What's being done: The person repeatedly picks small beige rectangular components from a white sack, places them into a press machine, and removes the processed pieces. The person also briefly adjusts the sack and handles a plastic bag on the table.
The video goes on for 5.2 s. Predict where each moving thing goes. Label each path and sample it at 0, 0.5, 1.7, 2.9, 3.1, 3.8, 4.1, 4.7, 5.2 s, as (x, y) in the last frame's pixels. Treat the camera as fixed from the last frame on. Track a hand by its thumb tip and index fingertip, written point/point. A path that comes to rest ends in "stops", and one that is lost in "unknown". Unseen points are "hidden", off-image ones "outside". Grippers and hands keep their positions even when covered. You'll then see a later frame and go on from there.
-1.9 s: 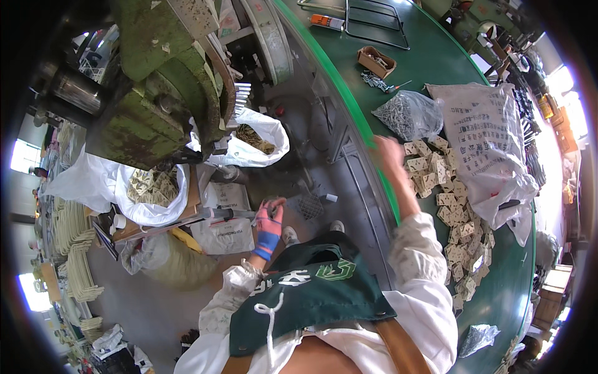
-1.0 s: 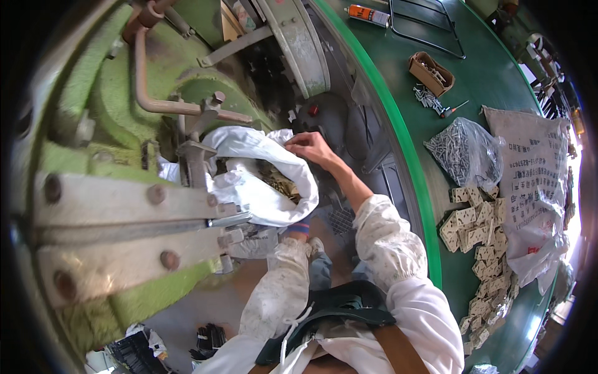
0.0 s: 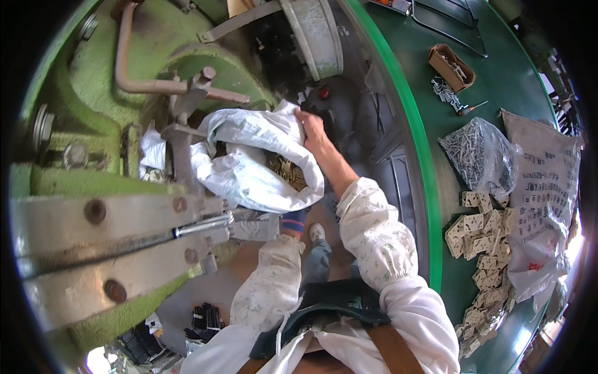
white woven sack of brass parts: (260, 159) (260, 157) (263, 156) (276, 151) (264, 181) stops
beige perforated metal hinge plate: hidden hidden hidden hidden hidden (471, 225) (374, 238) (274, 244) (275, 240)
right hand: (295, 110)/(290, 116) (295, 97)/(287, 102) (284, 158)/(289, 135) (303, 140)/(308, 136) (334, 180)/(335, 163) (477, 217)/(479, 209) (379, 228)/(379, 221) (315, 161)/(313, 159) (302, 170)/(301, 165)

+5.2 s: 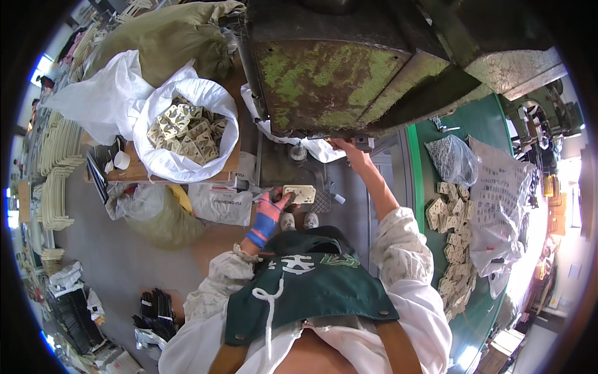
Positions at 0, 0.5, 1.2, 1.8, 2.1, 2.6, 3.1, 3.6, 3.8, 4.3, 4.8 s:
beige perforated metal hinge plate: (299, 194) (304, 191) (279, 183) (281, 182) (281, 180) (286, 176) (310, 145) (312, 143) (310, 148) (311, 147) (302, 144)
small brass piece: hidden (312, 168) (299, 144) (305, 141) (305, 141) (314, 158) hidden hidden hidden hidden hidden
left hand: (289, 195)/(288, 191) (287, 188)/(290, 178) (265, 186)/(262, 177) (263, 186)/(267, 179) (264, 184)/(267, 180) (268, 177)/(274, 176) (292, 153)/(288, 145) (290, 158)/(293, 141) (288, 163)/(292, 143) (293, 148)/(293, 164) (296, 158)/(297, 156)
right hand: (335, 139)/(333, 135) (318, 164)/(318, 164) (307, 146)/(306, 154) (309, 145)/(305, 149) (306, 147)/(302, 152) (320, 162)/(315, 163) (327, 146)/(326, 145) (332, 140)/(330, 137) (330, 144)/(328, 143) (334, 159)/(332, 154) (312, 162)/(305, 146)

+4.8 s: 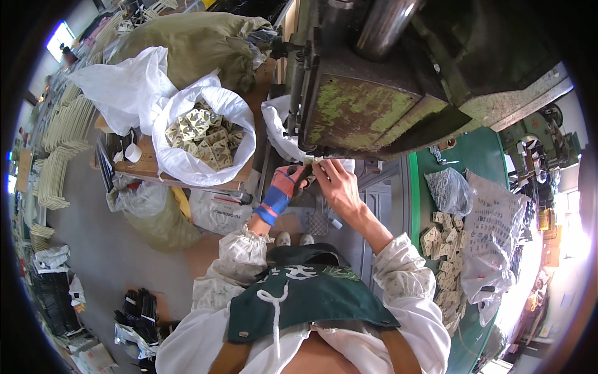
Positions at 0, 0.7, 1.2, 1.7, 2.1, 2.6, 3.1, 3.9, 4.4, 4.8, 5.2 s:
beige perforated metal hinge plate: (313, 163) (320, 167) (324, 169) (303, 196) (281, 201) (308, 183) (295, 166) (302, 167) stops
left hand: (306, 176)/(307, 174) (298, 176)/(304, 168) (302, 173)/(306, 172) (280, 204)/(286, 195) (264, 209)/(268, 205) (294, 192)/(302, 191) (281, 177)/(286, 184) (284, 172)/(292, 175) (282, 172)/(292, 175) (291, 176)/(297, 177) (292, 175)/(297, 174)
right hand: (321, 180)/(317, 165) (327, 164)/(326, 165) (339, 167)/(335, 170) (332, 153)/(331, 148) (335, 152)/(338, 142) (315, 189)/(311, 180) (314, 168)/(315, 168) (323, 150)/(321, 143) (334, 157)/(332, 151) (322, 164)/(323, 163) (319, 163)/(318, 161)

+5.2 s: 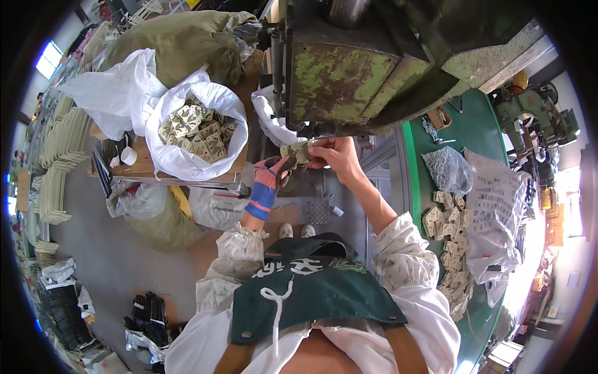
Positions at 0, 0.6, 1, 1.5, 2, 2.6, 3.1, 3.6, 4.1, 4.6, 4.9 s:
beige perforated metal hinge plate: (297, 152) (303, 152) (300, 150) (301, 146) (300, 150) (305, 145) (310, 144) (307, 148) (306, 146) (310, 148) (313, 145)
left hand: (286, 162)/(291, 160) (285, 153)/(289, 160) (281, 152)/(282, 160) (286, 150)/(285, 154) (282, 159)/(285, 154) (286, 154)/(291, 143) (293, 151)/(298, 140) (290, 154)/(292, 153) (290, 151)/(293, 151) (292, 147)/(291, 151) (299, 149)/(301, 151)
right hand: (312, 147)/(311, 145) (319, 147)/(324, 149) (313, 151)/(317, 151) (308, 154)/(315, 151) (309, 155)/(316, 154) (314, 149)/(328, 149) (320, 146)/(327, 146) (316, 150)/(319, 151) (326, 151)/(334, 154) (326, 151)/(333, 150) (332, 149)/(337, 143)

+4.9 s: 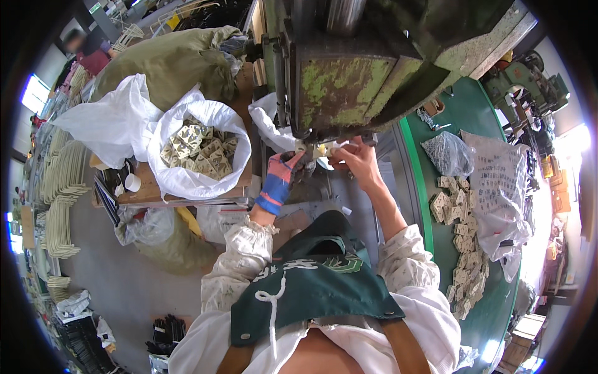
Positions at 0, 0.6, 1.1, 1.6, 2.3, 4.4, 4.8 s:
beige perforated metal hinge plate: (317, 150) (316, 153) (309, 154) (313, 154) (265, 150) hidden hidden
beige perforated metal hinge plate: hidden hidden hidden hidden hidden (304, 191) (322, 183)
left hand: (303, 155)/(305, 157) (297, 162)/(299, 160) (302, 161)/(300, 164) (303, 161)/(303, 165) (246, 169)/(252, 168) (298, 202)/(299, 195) (316, 193)/(316, 187)
right hand: (336, 151)/(340, 144) (335, 155)/(339, 148) (333, 154)/(331, 153) (332, 154)/(340, 149) (364, 188)/(364, 186) (330, 138)/(327, 134) (328, 137)/(326, 130)

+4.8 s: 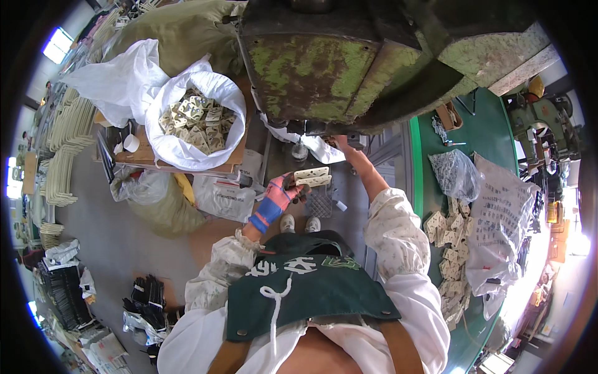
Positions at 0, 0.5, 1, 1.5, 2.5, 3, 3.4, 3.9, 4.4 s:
beige perforated metal hinge plate: (312, 177) (289, 177) (312, 146) (313, 145) (308, 146) (303, 141) (307, 149) (315, 149) (314, 149)
small brass piece: (319, 139) (305, 143) hidden hidden hidden hidden hidden hidden hidden
left hand: (303, 186)/(305, 179) (279, 184)/(283, 178) (293, 163)/(295, 151) (296, 145)/(305, 156) (291, 149)/(295, 160) (294, 148)/(294, 163) (292, 162)/(295, 152) (297, 148)/(295, 152) (295, 144)/(290, 148)
right hand: (330, 129)/(329, 122) (309, 146)/(308, 147) (321, 149)/(322, 148) (330, 135)/(331, 129) (326, 159)/(318, 151) (313, 159)/(307, 142) (306, 165)/(305, 148) (313, 145)/(315, 143) (327, 147)/(325, 153)

